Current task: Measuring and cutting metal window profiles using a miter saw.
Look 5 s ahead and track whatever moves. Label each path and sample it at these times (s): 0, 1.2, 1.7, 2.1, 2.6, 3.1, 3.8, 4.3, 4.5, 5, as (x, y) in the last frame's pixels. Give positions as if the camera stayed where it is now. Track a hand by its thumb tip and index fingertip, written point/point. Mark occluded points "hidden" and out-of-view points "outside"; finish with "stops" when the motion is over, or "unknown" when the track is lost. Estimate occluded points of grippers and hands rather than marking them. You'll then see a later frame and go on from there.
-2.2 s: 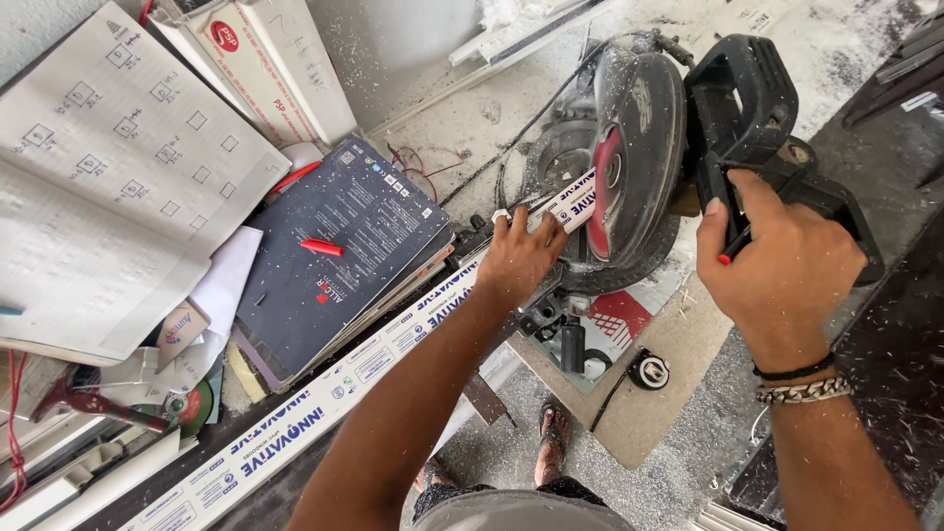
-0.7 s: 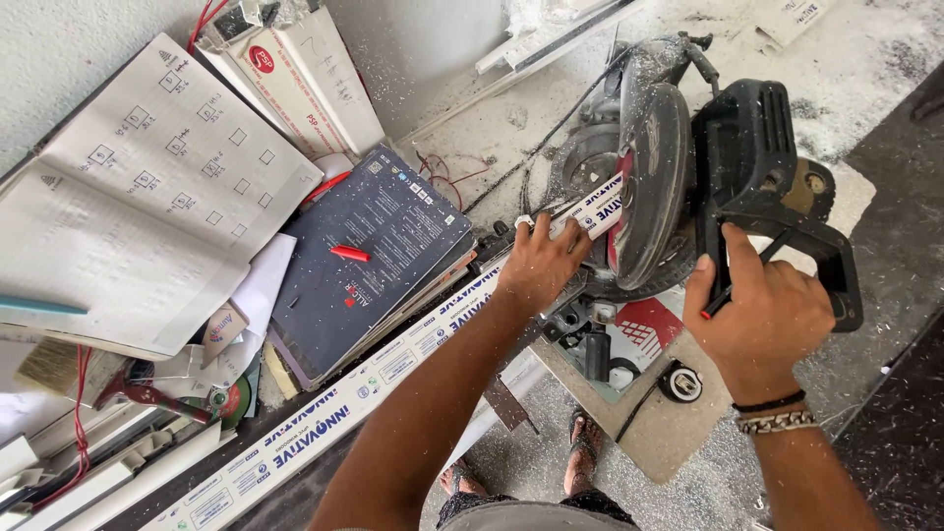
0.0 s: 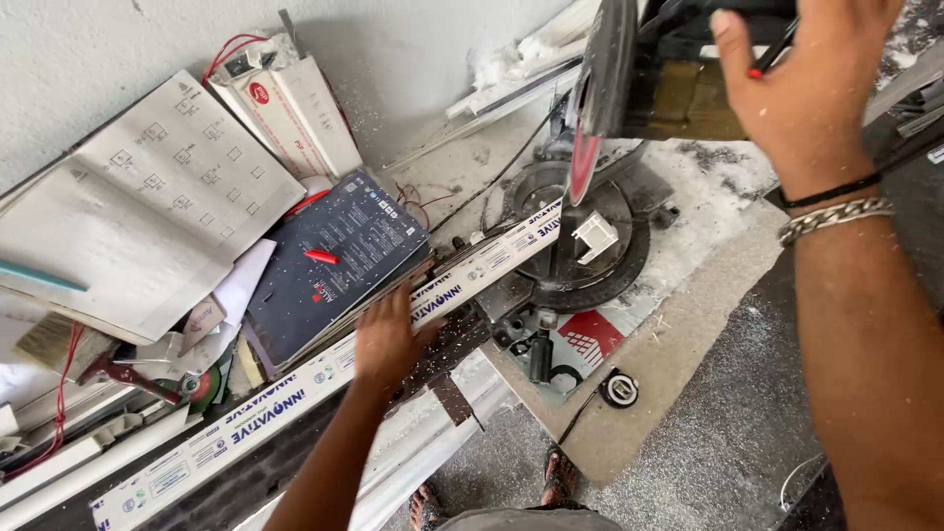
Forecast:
long white window profile with blue lettering: (342, 363) hidden hidden hidden (444, 364) (454, 360) (300, 306) (603, 264) (570, 329) (433, 396)
miter saw with black handle and red blade: (649, 66) (652, 109) stops
black and silver tape measure: (619, 389) (619, 389) (619, 389) (619, 389) (619, 380) (639, 375) (607, 389) stops
black pen with red end: (773, 52) (606, 236) (805, 374) outside (643, 356) (683, 354) (580, 374) (709, 279) hidden hidden
small white profile offcut: (594, 236) (574, 231) (714, 336) hidden hidden hidden hidden hidden hidden hidden
right hand: (754, 47)/(777, 4) (593, 234)/(609, 211) (776, 346)/(781, 338) outside (609, 397)/(616, 348) (621, 379)/(641, 347) (536, 424)/(530, 382) (636, 253)/(681, 208) unknown

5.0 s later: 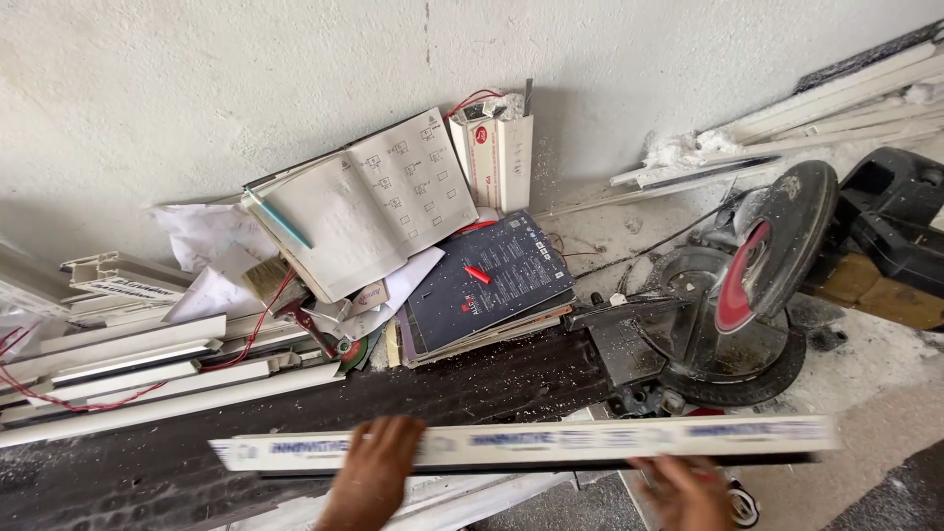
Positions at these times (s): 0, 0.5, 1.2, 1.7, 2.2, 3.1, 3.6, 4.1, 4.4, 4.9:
long white window profile with blue lettering: (524, 444) (369, 445) (355, 440) stops
black and silver tape measure: (740, 506) (717, 514) (685, 529) (539, 488) (401, 466) (426, 401) (462, 397) (501, 383) (513, 382) (504, 379)
black pen with red end: hidden hidden (707, 499) (583, 456) (507, 463) (567, 407) (526, 414) (549, 406) (552, 384) (547, 373)
left hand: (392, 462)/(418, 428) (286, 470)/(290, 432) (627, 503)/(618, 501) (532, 456)/(549, 449) (329, 458)/(346, 458) (94, 467)/(111, 473) (177, 417)/(161, 420) (468, 444)/(457, 400) (534, 456)/(510, 402) (519, 456)/(514, 396)
right hand: (670, 456)/(669, 441) (696, 486)/(713, 467) outside/(659, 473) (545, 461)/(540, 447) (477, 466)/(467, 427) (545, 416)/(549, 411) (506, 413)/(517, 410) (528, 406)/(545, 400) (525, 400)/(545, 392) (520, 387)/(537, 372)

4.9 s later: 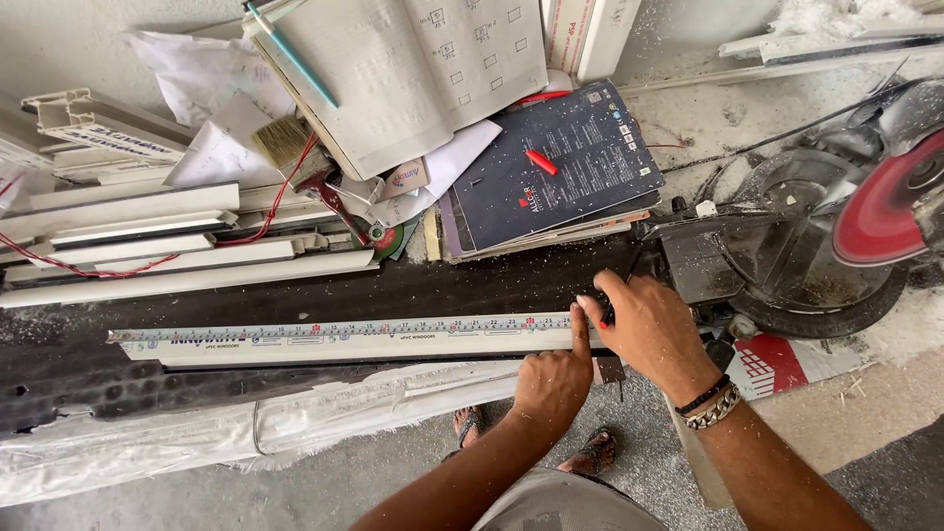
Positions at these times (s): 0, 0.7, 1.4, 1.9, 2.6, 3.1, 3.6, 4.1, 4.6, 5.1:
long white window profile with blue lettering: (391, 342) (391, 342) (391, 342) (391, 342) (391, 342) (391, 342) (416, 340) (443, 334) (571, 317) (579, 276)
miter saw with black handle and red blade: (907, 184) (907, 184) (907, 184) (907, 184) (907, 184) (907, 184) (907, 184) (907, 184) (907, 184) outside
black and silver tape measure: (605, 310) (603, 322) (598, 322) (598, 323) (603, 319) (597, 324) (673, 386) (805, 423) stops
black pen with red end: (619, 291) (583, 300) (576, 302) (578, 301) (617, 326) (623, 334) (694, 382) (813, 429) outside outside
left hand: (567, 371)/(569, 309) (571, 378)/(571, 323) (569, 378)/(565, 330) (570, 375)/(569, 326) (574, 367)/(573, 313) (559, 397)/(551, 370) (461, 353)/(462, 326) (468, 344)/(493, 321) (613, 324)/(618, 301) (676, 262)/(681, 244)
right hand: (585, 304)/(605, 288) (556, 309)/(547, 302) (552, 310)/(545, 306) (553, 312)/(545, 308) (589, 344)/(576, 303) (588, 344)/(578, 311) (653, 401)/(653, 365) (792, 407)/(815, 413) outside outside

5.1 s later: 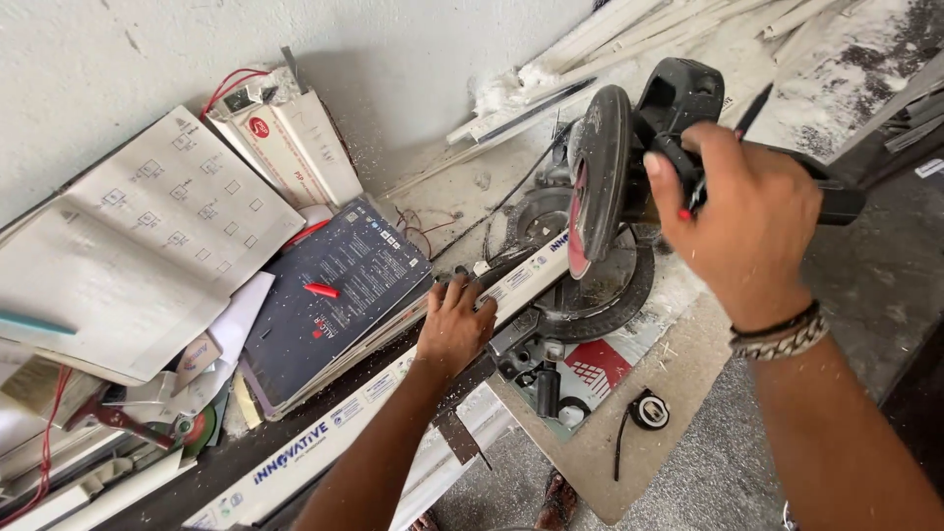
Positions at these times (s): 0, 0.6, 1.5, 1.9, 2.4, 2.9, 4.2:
long white window profile with blue lettering: (406, 376) (410, 343) (413, 336) (421, 331) (420, 341) stops
miter saw with black handle and red blade: (656, 170) (673, 162) (687, 152) (689, 147) (681, 149) (681, 154) (681, 179)
black pen with red end: (723, 152) (698, 127) (723, 146) (727, 137) (712, 110) (711, 121) (705, 169)
left hand: (491, 320)/(488, 304) (495, 302)/(513, 283) (505, 295)/(529, 266) (508, 295)/(525, 268) (502, 301)/(523, 275) (506, 295)/(523, 271) (509, 295)/(528, 270)
right hand: (659, 164)/(696, 132) (653, 130)/(693, 115) (685, 139)/(700, 143) (675, 130)/(699, 129) (668, 115)/(708, 98) (676, 120)/(706, 114) (661, 176)/(688, 159)

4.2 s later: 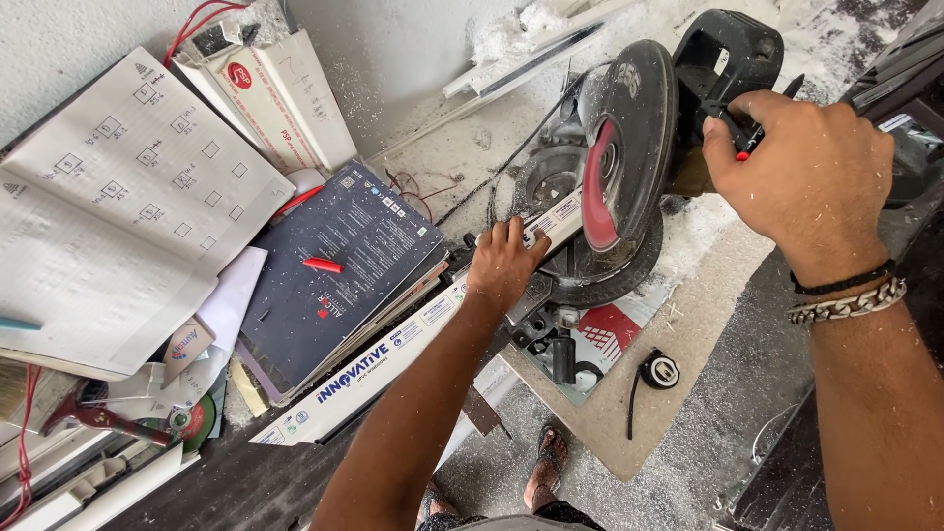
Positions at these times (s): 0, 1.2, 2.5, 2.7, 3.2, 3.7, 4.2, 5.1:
miter saw with black handle and red blade: (679, 133) (676, 148) (668, 156) (667, 161) (662, 174) (664, 179) (661, 186) (667, 154)
black pen with red end: (767, 121) (763, 143) (744, 176) (737, 188) (723, 212) (714, 228) (697, 251) (710, 200)
right hand: (716, 129)/(745, 110) (717, 140)/(746, 126) (697, 172)/(724, 159) (690, 180)/(717, 170) (678, 205)/(702, 190) (673, 213)/(698, 194) (667, 226)/(692, 211) (679, 176)/(708, 158)

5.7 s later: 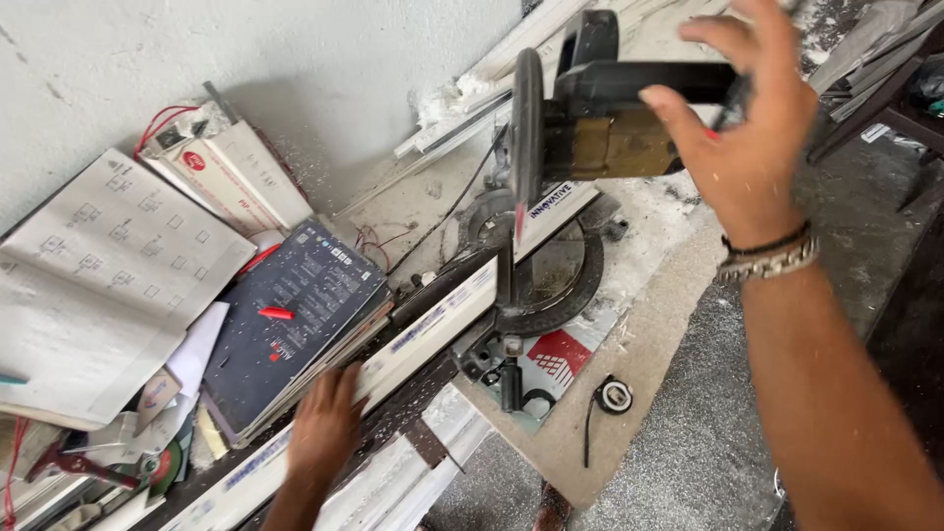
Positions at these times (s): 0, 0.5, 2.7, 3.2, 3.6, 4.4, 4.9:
long white window profile with blue lettering: (354, 395) (353, 431) (382, 407) (251, 496) (221, 508) stops
black and silver tape measure: (614, 395) (614, 395) (614, 395) (625, 378) (496, 439) (337, 522) (371, 428)
black pen with red end: (723, 118) (687, 243) (808, 410) (649, 358) (569, 391) (344, 485) (397, 390)
left hand: (364, 399)/(354, 365) (294, 496)/(269, 469) (325, 476)/(317, 435) (297, 493)/(276, 457) (342, 484)/(344, 474) outside outside
right hand: (656, 89)/(722, 13) (674, 232)/(678, 216) (784, 386)/(782, 381) (605, 388)/(630, 352) (487, 463)/(487, 428) outside/(324, 496) (381, 426)/(390, 414)

